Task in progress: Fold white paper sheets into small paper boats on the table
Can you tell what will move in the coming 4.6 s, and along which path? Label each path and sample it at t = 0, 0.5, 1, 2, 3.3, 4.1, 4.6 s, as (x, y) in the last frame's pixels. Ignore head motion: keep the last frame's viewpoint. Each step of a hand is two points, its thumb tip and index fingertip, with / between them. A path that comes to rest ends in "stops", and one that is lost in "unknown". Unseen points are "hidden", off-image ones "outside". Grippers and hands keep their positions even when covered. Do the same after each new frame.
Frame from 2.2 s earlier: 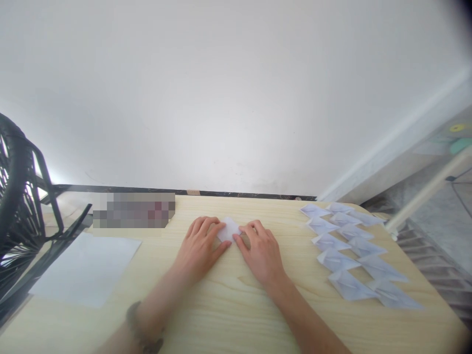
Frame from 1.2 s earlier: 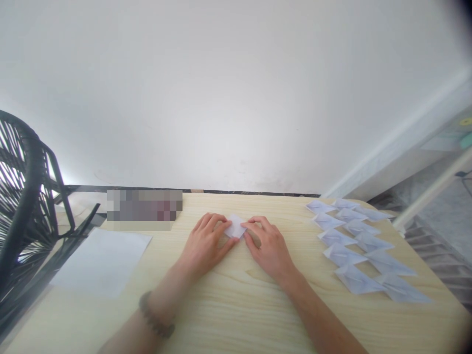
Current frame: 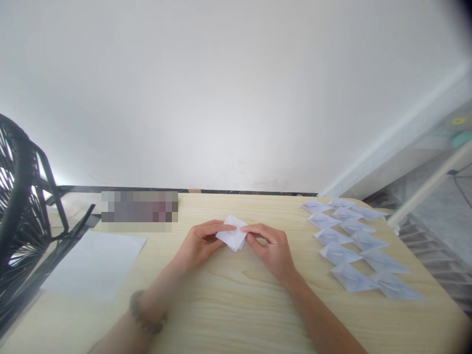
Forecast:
right hand: (250, 235)/(242, 231) (244, 240)/(239, 235) (249, 232)/(246, 233) (244, 236)/(243, 236) (241, 235)/(240, 228) (242, 237)/(243, 253) (247, 230)/(247, 245)

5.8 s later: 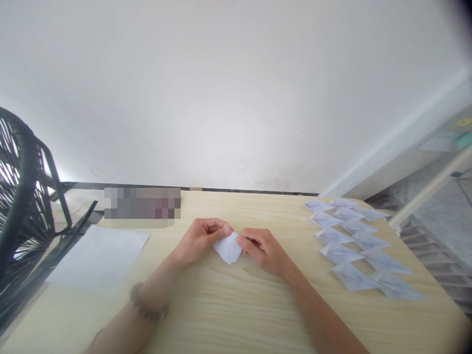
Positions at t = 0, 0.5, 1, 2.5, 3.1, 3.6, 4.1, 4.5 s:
partly folded white paper boat: (229, 244) (228, 242) (230, 247) (225, 234) (228, 234) (234, 223) stops
left hand: (231, 231)/(233, 235) (230, 230)/(233, 240) (230, 228)/(232, 241) (232, 234)/(230, 235) (232, 234)/(232, 231) (233, 237)/(233, 225) (228, 228)/(229, 235) (226, 225)/(229, 234)
right hand: (240, 239)/(248, 254) (241, 237)/(248, 250) (241, 237)/(249, 253) (242, 235)/(240, 237) (243, 236)/(244, 252) (247, 230)/(246, 246) (245, 231)/(243, 230) (252, 225)/(246, 233)

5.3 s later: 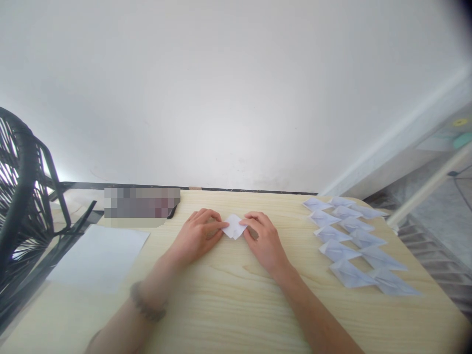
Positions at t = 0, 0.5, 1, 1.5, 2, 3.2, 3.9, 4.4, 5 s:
left hand: (222, 232)/(230, 227) (225, 230)/(234, 223) (229, 230)/(235, 226) (228, 227)/(233, 231) (228, 225)/(232, 220) (229, 232)/(234, 228) (229, 231)/(231, 229) (225, 223)/(229, 217) (228, 226)/(227, 217)

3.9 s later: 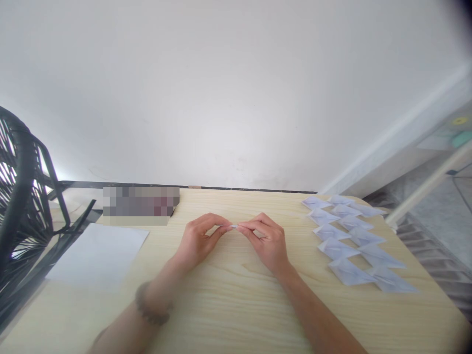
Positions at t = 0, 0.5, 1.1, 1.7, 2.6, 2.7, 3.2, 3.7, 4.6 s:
left hand: (228, 230)/(230, 227) (224, 221)/(229, 215) (227, 224)/(226, 215) (228, 225)/(232, 224) (233, 232)/(236, 237) (233, 231)/(236, 237) (229, 225)/(238, 229) (225, 219)/(233, 220) (230, 225)/(234, 223)
right hand: (242, 229)/(238, 227) (245, 223)/(244, 225) (246, 224)/(242, 224) (246, 225)/(241, 230) (245, 226)/(241, 233) (244, 227)/(241, 232) (243, 229)/(243, 236) (245, 228)/(244, 231) (243, 230)/(242, 232)

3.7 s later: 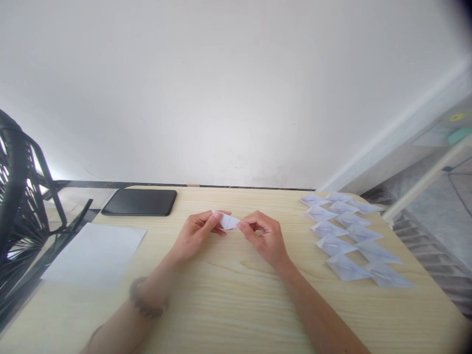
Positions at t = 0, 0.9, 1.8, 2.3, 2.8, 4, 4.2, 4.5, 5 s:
left hand: (222, 217)/(230, 218) (227, 222)/(232, 220) (231, 228)/(233, 228) (223, 220)/(231, 222) (220, 216)/(231, 219) (223, 214)/(227, 212) (223, 214)/(228, 209) (220, 215)/(227, 205) (226, 220)/(231, 220)
right hand: (242, 226)/(242, 228) (241, 227)/(239, 230) (238, 228)/(242, 239) (240, 228)/(241, 237) (239, 230)/(238, 238) (238, 228)/(236, 224) (239, 228)/(233, 221) (234, 235)/(229, 223) (236, 230)/(233, 229)

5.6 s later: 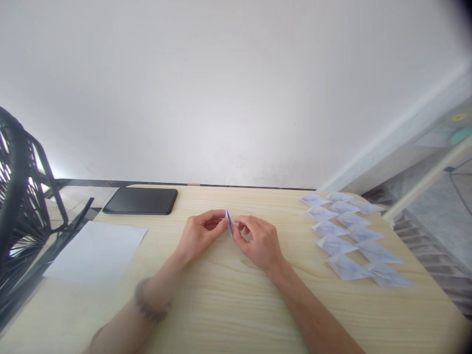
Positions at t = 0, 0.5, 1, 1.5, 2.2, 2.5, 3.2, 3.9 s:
left hand: (228, 222)/(230, 216) (231, 227)/(231, 217) (225, 227)/(217, 237) (225, 226)/(230, 223) (226, 219)/(233, 215) (229, 222)/(234, 221) (234, 232)/(233, 230) (233, 230)/(235, 217)
right hand: (239, 228)/(236, 224) (237, 225)/(241, 233) (238, 225)/(242, 233) (241, 226)/(233, 220) (239, 229)/(233, 219) (240, 222)/(236, 222) (241, 221)/(236, 225) (239, 221)/(233, 218)

